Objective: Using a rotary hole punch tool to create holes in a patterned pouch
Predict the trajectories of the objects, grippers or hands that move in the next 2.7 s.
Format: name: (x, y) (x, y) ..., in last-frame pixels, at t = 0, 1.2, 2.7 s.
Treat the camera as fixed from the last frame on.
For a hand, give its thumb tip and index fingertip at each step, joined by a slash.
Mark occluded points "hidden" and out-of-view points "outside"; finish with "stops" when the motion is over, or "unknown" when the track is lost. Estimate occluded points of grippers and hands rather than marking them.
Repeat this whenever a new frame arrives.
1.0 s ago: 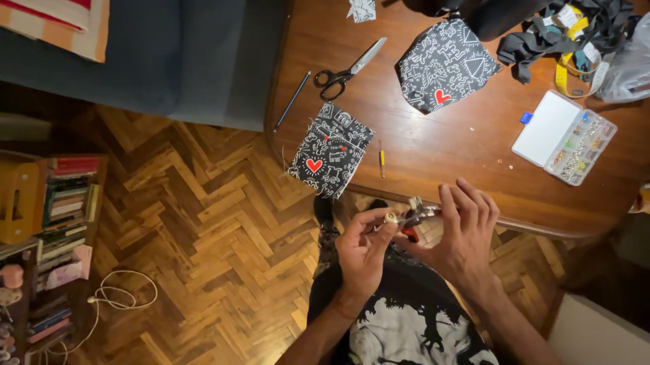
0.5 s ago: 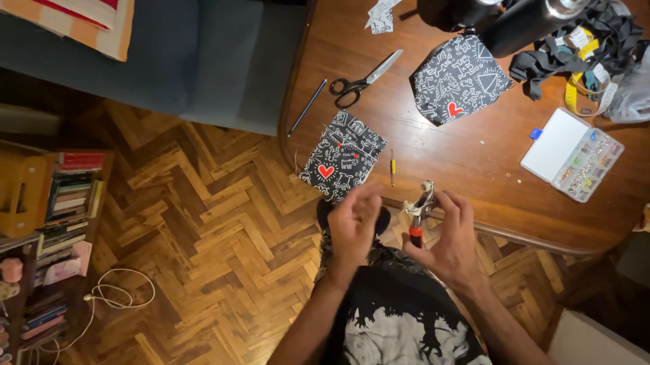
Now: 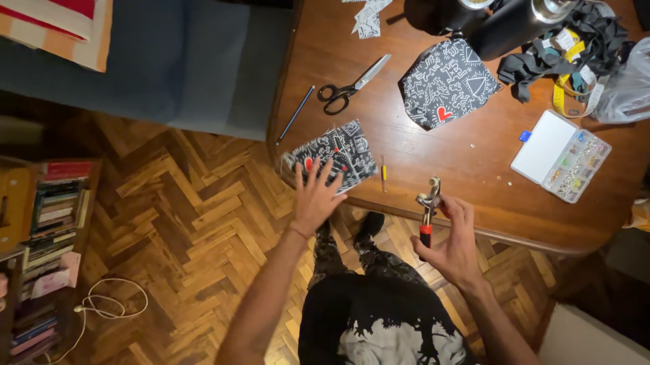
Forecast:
red-handled metal hole punch pliers: (429, 210) (394, 197) (389, 195)
rectangular black patterned pouch with red heart: (333, 159) (321, 151) (320, 149)
left hand: (347, 194)/(340, 175) (335, 160)/(338, 152) (337, 161)/(339, 151)
right hand: (409, 239)/(441, 193) (395, 221)/(383, 192) (391, 216)/(375, 187)

